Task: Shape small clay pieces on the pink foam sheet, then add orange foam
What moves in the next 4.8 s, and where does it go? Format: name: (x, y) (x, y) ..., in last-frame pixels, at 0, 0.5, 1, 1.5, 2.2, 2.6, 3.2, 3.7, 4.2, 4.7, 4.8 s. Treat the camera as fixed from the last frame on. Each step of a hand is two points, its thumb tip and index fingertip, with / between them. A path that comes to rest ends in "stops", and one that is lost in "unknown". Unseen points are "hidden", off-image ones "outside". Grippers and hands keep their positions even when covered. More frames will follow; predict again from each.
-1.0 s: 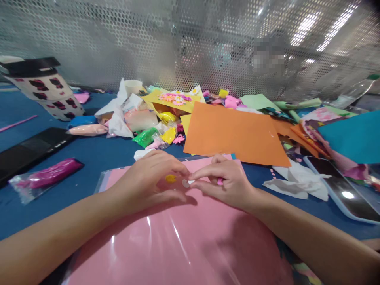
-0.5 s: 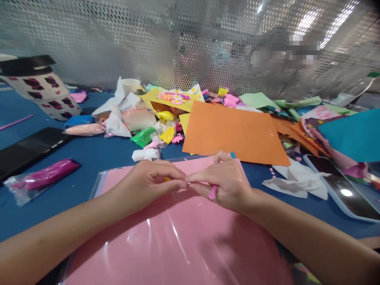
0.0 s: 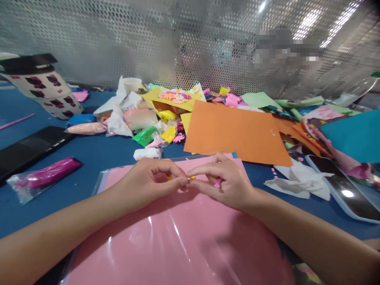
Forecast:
tiny white clay piece: (189, 181) (188, 179) (188, 178) (189, 177) (189, 175) (190, 175) (193, 169) hidden hidden hidden hidden
tiny yellow clay piece: (193, 178) (193, 178) (193, 178) (193, 178) (193, 178) (193, 178) (193, 178) (193, 178) (190, 179) (189, 168) (188, 169)
small pink clay piece: (218, 183) (220, 179) (218, 181) (220, 177) (222, 180) (222, 172) hidden hidden hidden hidden hidden
left hand: (187, 178)/(186, 187) (188, 184)/(188, 187) (188, 177)/(187, 188) (189, 181)/(189, 174) (188, 173)/(185, 174) (183, 175)/(189, 174) (190, 186)/(190, 170) (191, 178)/(192, 169) (190, 177)/(190, 179) (188, 170)/(188, 170) (188, 169)/(188, 171)
right hand: (190, 182)/(188, 176) (191, 180)/(188, 178) (189, 181)/(186, 178) (192, 178)/(189, 177) (193, 175)/(188, 175) (192, 178)/(187, 179) (192, 171)/(193, 174) stops

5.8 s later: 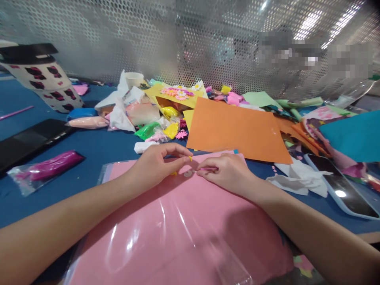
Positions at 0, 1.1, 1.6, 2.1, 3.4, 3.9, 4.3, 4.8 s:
tiny yellow clay piece: (191, 158) (187, 151) (189, 153) (181, 148) (192, 160) (192, 161) (192, 160) (193, 164)
left hand: (190, 159)/(190, 159) (189, 151)/(188, 151) (193, 152)/(187, 154) (184, 150)/(185, 146) (196, 162)/(201, 159) (199, 166)/(203, 159) (197, 160)/(198, 160) (195, 165)/(197, 145)
right hand: (200, 170)/(198, 171) (201, 162)/(197, 161) (204, 158)/(201, 158) (201, 162)/(200, 161) (199, 164)/(196, 166) (200, 164)/(197, 168) (198, 163)/(196, 162) (195, 168)/(190, 166)

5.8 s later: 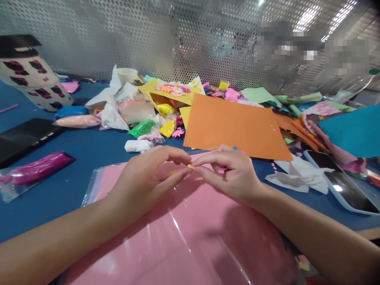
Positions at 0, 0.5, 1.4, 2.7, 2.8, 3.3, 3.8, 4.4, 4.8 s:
tiny yellow clay piece: (190, 166) (190, 167) (191, 167) hidden hidden hidden hidden (199, 156) (198, 155)
small pink clay piece: (221, 170) (222, 161) hidden hidden hidden hidden hidden hidden hidden
right hand: (196, 168)/(191, 168) (194, 168)/(188, 167) (192, 170)/(188, 164) (204, 156)/(204, 153) (205, 156)/(204, 153) (206, 156)/(204, 155) (205, 158)/(204, 155) (204, 157)/(201, 153) (204, 157)/(200, 153)

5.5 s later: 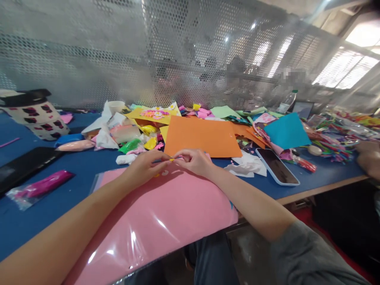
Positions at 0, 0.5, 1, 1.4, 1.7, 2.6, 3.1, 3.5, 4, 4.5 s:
small yellow clay lump: (157, 175) (157, 175) (157, 175) (157, 175) (157, 175) (164, 172) (168, 167) (152, 156) hidden hidden
left hand: (171, 161)/(170, 164) (170, 162)/(169, 160) (169, 163)/(166, 164) (167, 161)/(168, 161) (163, 163)/(165, 165) (160, 175)/(157, 176) (164, 170)/(166, 164) (156, 157)/(157, 155) (122, 147)/(128, 139) (134, 157)/(130, 157)
right hand: (175, 161)/(173, 159) (174, 161)/(173, 160) (173, 161)/(175, 161) (174, 161)/(174, 160) (176, 165)/(174, 165) (175, 171)/(170, 169) (170, 172)/(166, 169) (171, 166)/(167, 165) (172, 166)/(169, 165) (172, 167)/(169, 168)

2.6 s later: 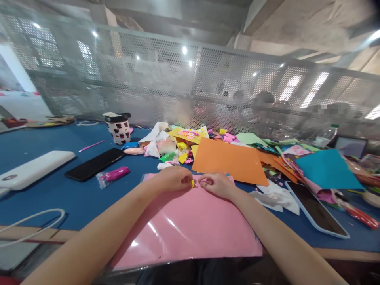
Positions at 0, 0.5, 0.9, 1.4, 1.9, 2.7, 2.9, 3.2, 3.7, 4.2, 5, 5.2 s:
small yellow clay lump: (193, 183) (196, 179) (185, 167) hidden hidden hidden hidden hidden hidden hidden hidden hidden
left hand: (190, 185)/(187, 185) (194, 181)/(196, 176) (188, 169)/(190, 167) (166, 156)/(170, 151) (172, 165)/(168, 165) (193, 175)/(191, 176) (194, 179)/(191, 178) (191, 170)/(188, 171) (182, 165)/(189, 160) (197, 177)/(194, 175) (194, 176)/(192, 176) (193, 174)/(194, 176)
right hand: (202, 184)/(198, 182) (199, 184)/(195, 181) (201, 178)/(197, 177) (201, 179)/(198, 178) (201, 180)/(198, 180) (197, 177)/(195, 176) (199, 181)/(195, 181) (200, 173)/(199, 176) (202, 175)/(202, 177) (199, 181)/(193, 178) stops

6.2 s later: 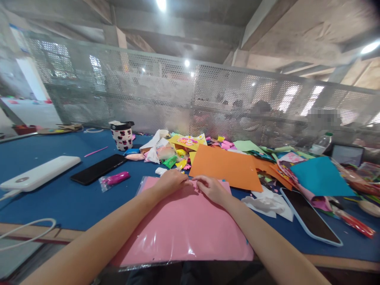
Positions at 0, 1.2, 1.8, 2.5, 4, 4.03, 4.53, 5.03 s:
left hand: (191, 182)/(184, 184) (193, 182)/(193, 185) (194, 181)/(193, 186) (193, 178)/(192, 179) (191, 183)/(185, 186) (191, 183)/(184, 186) (191, 181)/(186, 188) (185, 185)/(183, 186)

